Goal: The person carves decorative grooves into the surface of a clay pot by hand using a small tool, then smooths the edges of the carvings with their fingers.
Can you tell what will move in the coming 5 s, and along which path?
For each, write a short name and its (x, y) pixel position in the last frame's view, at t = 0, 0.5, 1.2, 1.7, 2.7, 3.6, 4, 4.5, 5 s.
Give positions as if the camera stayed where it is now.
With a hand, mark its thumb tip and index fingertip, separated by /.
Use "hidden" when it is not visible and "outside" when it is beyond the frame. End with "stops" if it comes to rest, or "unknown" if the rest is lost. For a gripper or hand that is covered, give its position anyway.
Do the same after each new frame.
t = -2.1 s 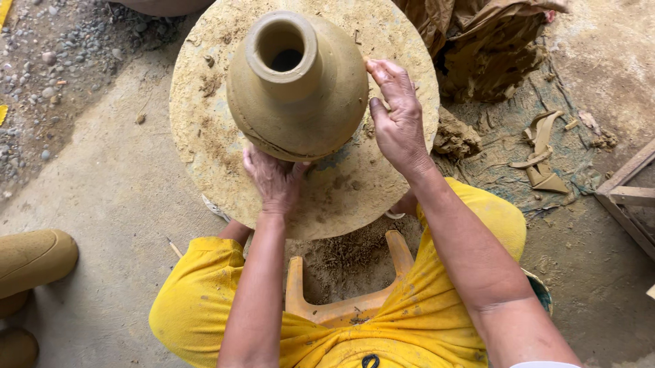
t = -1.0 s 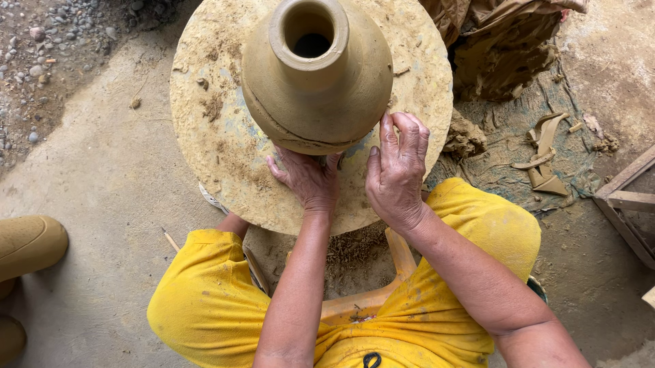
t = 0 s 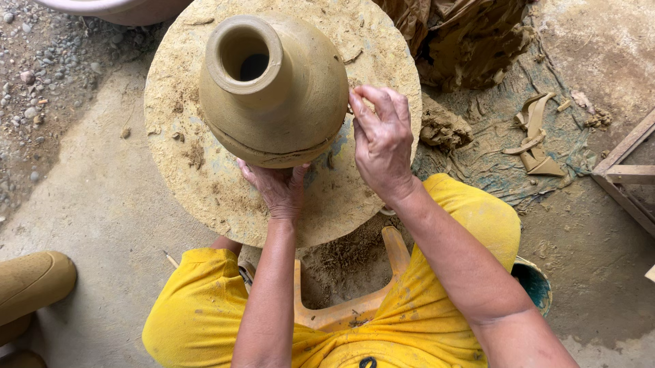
narrow-necked clay pot: (272, 91) (270, 87) (272, 88) (274, 91) (280, 87) (282, 88) (284, 86) (280, 82) (273, 78)
round pottery wheel: (283, 116) (278, 118) (281, 116) (283, 116) (280, 120) (278, 124) (281, 124) (273, 123) (267, 123)
left hand: (308, 159)/(251, 138) (312, 157)/(257, 142) (314, 157)/(256, 142) (295, 164)/(230, 136) (320, 159)/(252, 146) (305, 169)/(230, 127) (311, 165)/(234, 129) (303, 153)/(224, 117) (304, 155)/(229, 117)
right hand: (356, 116)/(347, 91) (346, 140)/(342, 114) (348, 110)/(347, 100) (375, 122)/(361, 89) (348, 142)/(348, 110) (370, 102)/(353, 57) (370, 117)/(347, 77) (374, 77)/(351, 57) (357, 96)/(344, 72)

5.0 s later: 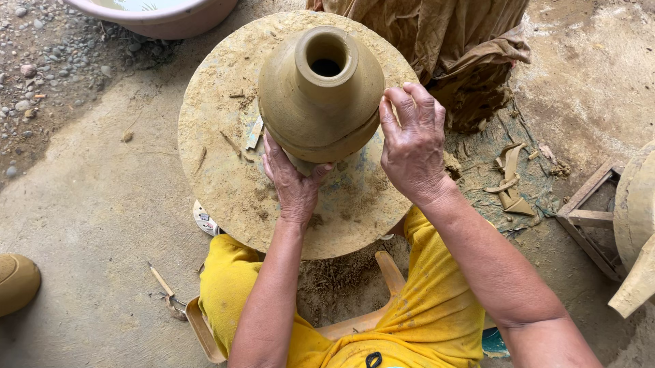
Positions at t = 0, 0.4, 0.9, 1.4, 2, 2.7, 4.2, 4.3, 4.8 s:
narrow-necked clay pot: (321, 95) (321, 94) (319, 96) (317, 91) (318, 91) (319, 91) (303, 83) (303, 83) (296, 84)
left hand: (334, 167)/(269, 125) (342, 165)/(269, 131) (333, 168)/(262, 128) (336, 164)/(261, 132) (335, 162)/(266, 128) (342, 166)/(268, 139) (304, 196)/(289, 191) (299, 201)/(294, 195) (279, 179)/(228, 150)
right hand: (393, 120)/(386, 98) (377, 132)/(376, 114) (396, 84)/(381, 69) (350, 161)/(352, 123) (392, 113)/(383, 92) (376, 139)/(381, 112) (298, 185)/(297, 159) (299, 188)/(299, 186) (352, 157)/(360, 115)

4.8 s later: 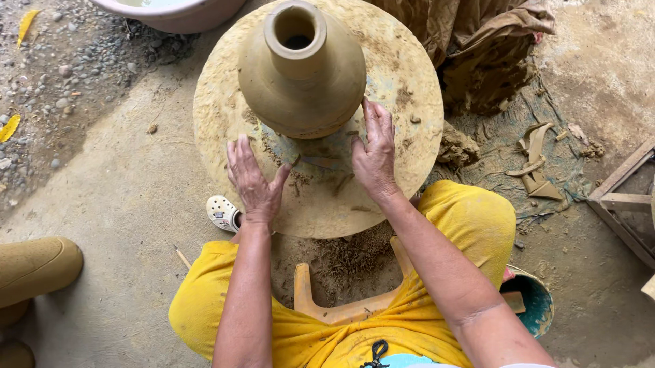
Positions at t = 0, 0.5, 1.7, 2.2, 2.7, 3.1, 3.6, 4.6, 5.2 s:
narrow-necked clay pot: (302, 70) (301, 80) (304, 84) (304, 84) (304, 84) (304, 84) (308, 88) stops
left hand: (291, 166)/(242, 139) (322, 153)/(254, 121) (302, 174)/(251, 154) (248, 182)/(249, 167) (257, 171)/(235, 150) (256, 169)/(234, 150) (257, 172)/(232, 149) (256, 169)/(232, 145) (264, 171)/(240, 152)
right hand: (361, 140)/(367, 98) (366, 144)/(364, 103) (440, 160)/(449, 161) (482, 315)/(482, 311) (484, 309)/(490, 307) (467, 189)/(466, 162) (368, 151)/(365, 115) (369, 141)/(341, 136) (373, 134)/(373, 101)

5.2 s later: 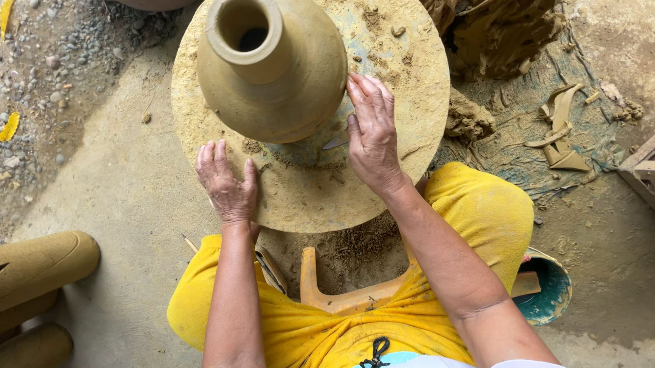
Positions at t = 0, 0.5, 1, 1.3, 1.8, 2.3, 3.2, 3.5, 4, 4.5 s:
left hand: (250, 160)/(222, 142) (274, 169)/(244, 148) (283, 163)/(245, 140) (287, 166)/(256, 148) (296, 171)/(269, 154) (301, 153)/(198, 103) (314, 139)/(208, 115) (320, 134)/(215, 122) (302, 152)/(205, 90) (314, 149)/(213, 102)
right hand: (353, 114)/(347, 77) (347, 141)/(337, 110) (354, 133)/(335, 100) (372, 108)/(350, 61) (345, 158)/(326, 125) (362, 119)/(349, 69) (370, 120)/(349, 75) (360, 137)/(345, 89) (367, 86)/(344, 46) (364, 83)/(342, 41)

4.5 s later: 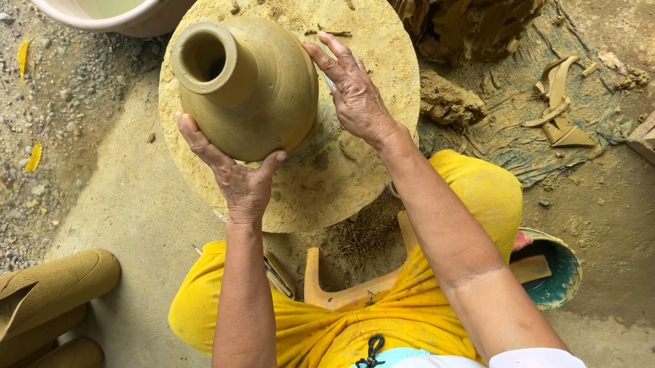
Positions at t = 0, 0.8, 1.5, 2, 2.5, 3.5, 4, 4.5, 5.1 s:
narrow-necked clay pot: (247, 89) (249, 83) (251, 85) (254, 83) (255, 80) (263, 81) (264, 79) (270, 74) (272, 75)
left hand: (293, 155)/(187, 123) (302, 135)/(200, 131) (274, 155)/(174, 113) (286, 140)/(192, 114) (297, 131)/(198, 121) (265, 147)/(187, 114) (282, 132)/(203, 123) (300, 125)/(217, 127) (231, 130)/(169, 110)
right hand: (337, 84)/(304, 47) (344, 131)/(322, 89) (339, 95)/(319, 56) (347, 130)/(323, 84) (346, 147)/(327, 100) (350, 113)/(331, 68) (349, 136)/(338, 85) (350, 134)/(346, 88) (360, 95)/(342, 57)

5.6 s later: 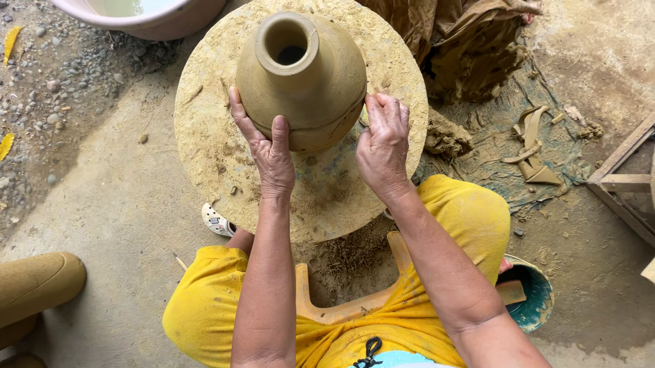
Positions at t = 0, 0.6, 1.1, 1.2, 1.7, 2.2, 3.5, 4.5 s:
narrow-necked clay pot: (301, 82) (296, 81) (296, 85) (295, 83) (293, 81) (294, 79) (293, 75) (288, 73)
left hand: (282, 118)/(232, 91) (293, 118)/(234, 102) (251, 120)/(216, 90) (253, 119)/(223, 88) (260, 120)/(226, 94) (265, 118)/(228, 97) (258, 115)/(227, 98) (250, 107)/(218, 86)
right hand: (377, 125)/(371, 93) (362, 129)/(361, 98) (363, 110)/(364, 64) (367, 123)/(365, 75) (378, 125)/(361, 86) (369, 146)/(352, 109) (371, 141)/(351, 103) (372, 130)/(352, 85)

